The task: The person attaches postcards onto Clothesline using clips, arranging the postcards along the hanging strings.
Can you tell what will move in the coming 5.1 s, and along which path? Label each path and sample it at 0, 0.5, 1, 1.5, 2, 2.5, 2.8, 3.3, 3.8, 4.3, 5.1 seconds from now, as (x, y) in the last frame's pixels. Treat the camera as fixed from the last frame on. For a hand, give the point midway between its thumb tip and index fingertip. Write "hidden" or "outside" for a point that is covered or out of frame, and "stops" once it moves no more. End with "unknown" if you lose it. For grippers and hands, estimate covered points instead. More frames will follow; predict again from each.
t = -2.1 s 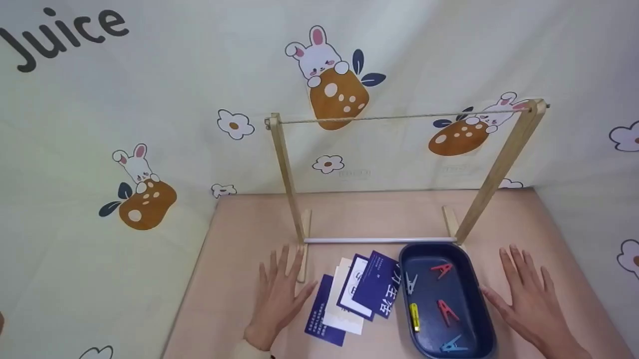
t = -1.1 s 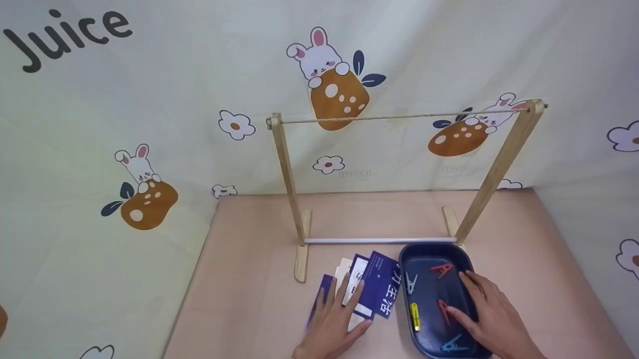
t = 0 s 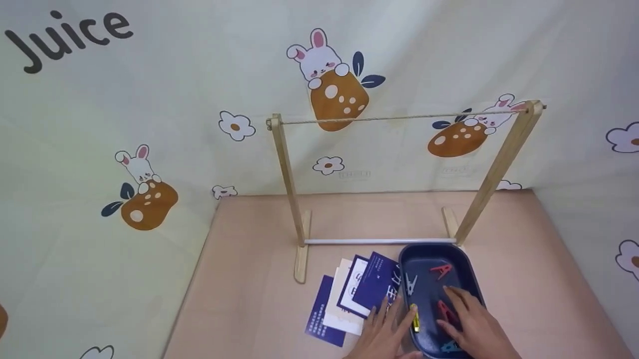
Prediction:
red clothespin: (445, 311) (445, 311) (445, 311) (443, 310) (443, 311) (439, 306) (436, 302) (431, 302) (427, 301) (416, 298) (407, 302)
left hand: (414, 332) (418, 336) (420, 338) (421, 339) (420, 337) (420, 336) (420, 336) (417, 333) (391, 317) (371, 295) (368, 295)
right hand: (436, 308) (439, 311) (441, 315) (442, 321) (445, 322) (439, 310) (437, 304) (434, 306) (429, 303) (416, 304) (408, 306)

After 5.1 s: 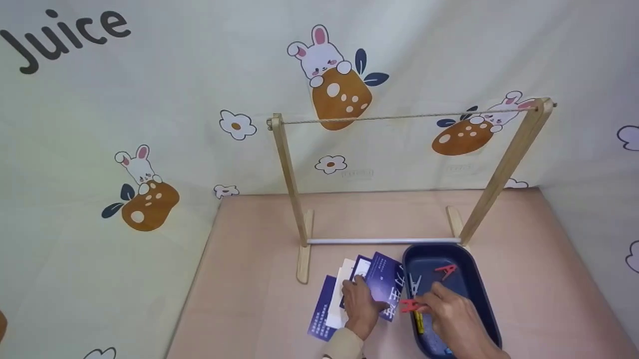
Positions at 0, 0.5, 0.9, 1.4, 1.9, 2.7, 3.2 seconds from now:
navy postcard with large white characters: (382, 285) (381, 285) (369, 273) (362, 250) (341, 229) (315, 194) (309, 175)
red clothespin: (411, 305) (403, 300) (396, 280) (388, 245) (380, 210) (349, 153) (326, 115)
left hand: (371, 296) (365, 292) (353, 283) (343, 261) (323, 245) (299, 213) (295, 198)
right hand: (413, 308) (401, 302) (398, 280) (391, 243) (381, 209) (349, 146) (324, 108)

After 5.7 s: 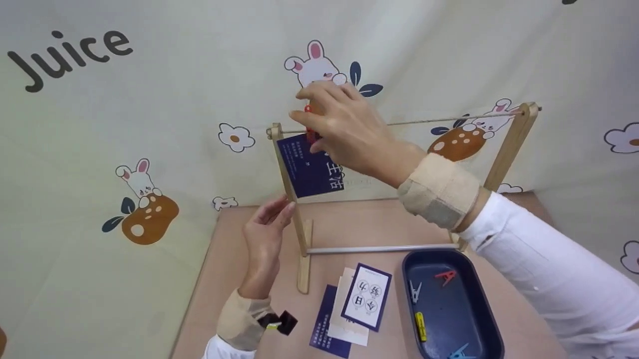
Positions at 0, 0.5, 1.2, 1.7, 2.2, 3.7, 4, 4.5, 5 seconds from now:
left hand: (286, 204) (301, 224) (335, 261) (360, 281) (392, 305) (415, 334) (415, 331) stops
right hand: (294, 134) (312, 176) (353, 212) (372, 242) (382, 265) (410, 309) (410, 309) (412, 311) (413, 322)

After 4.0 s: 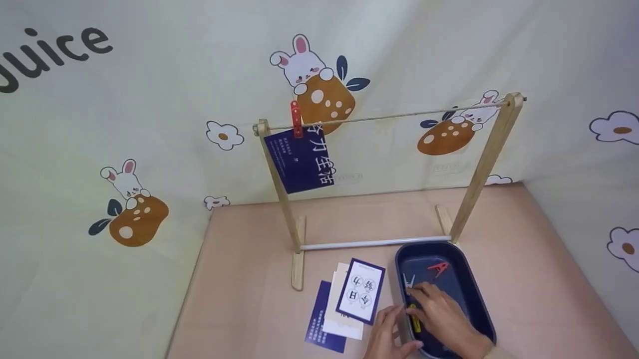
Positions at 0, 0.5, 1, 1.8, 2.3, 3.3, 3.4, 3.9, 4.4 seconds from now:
yellow clothespin: (415, 321) (415, 321) (415, 320) (415, 318) (415, 319) (417, 318) (418, 316) (412, 298) (409, 295)
left hand: (408, 323) (410, 322) (410, 321) (412, 323) (412, 325) (411, 326) (408, 324) (378, 312) (354, 298)
right hand: (403, 302) (405, 304) (407, 314) (408, 315) (408, 320) (409, 316) (408, 314) (402, 302) (403, 300)

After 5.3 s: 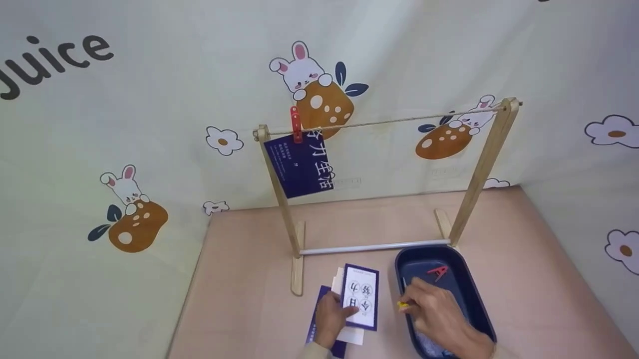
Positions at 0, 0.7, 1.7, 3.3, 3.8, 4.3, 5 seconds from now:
white postcard with navy border: (359, 296) (353, 287) (343, 237) (332, 171) (329, 165) (331, 161) (330, 159)
yellow clothespin: (403, 305) (402, 298) (390, 224) (344, 117) (341, 112) (340, 113) (333, 117)
left hand: (346, 309) (343, 307) (337, 258) (325, 197) (323, 190) (325, 186) (324, 184)
right hand: (398, 309) (394, 304) (385, 226) (342, 110) (336, 105) (334, 105) (325, 111)

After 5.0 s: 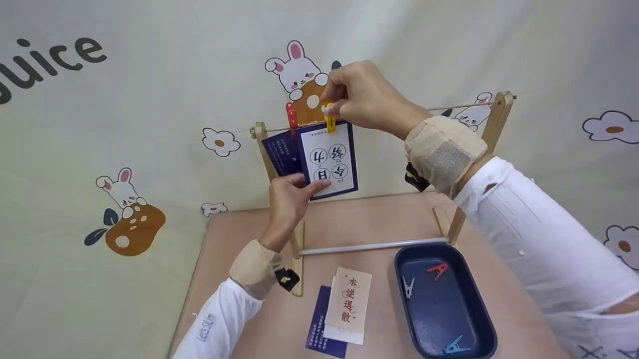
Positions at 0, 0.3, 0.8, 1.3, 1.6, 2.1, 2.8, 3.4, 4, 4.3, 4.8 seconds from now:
left hand: (322, 184) (320, 186) (317, 189) (315, 192) (315, 194) (314, 210) (330, 237) (355, 276) (382, 298) (389, 306) (404, 319)
right hand: (321, 111) (319, 113) (316, 115) (314, 108) (314, 113) (326, 185) (353, 243) (370, 282) (387, 297) (392, 305) (405, 311)

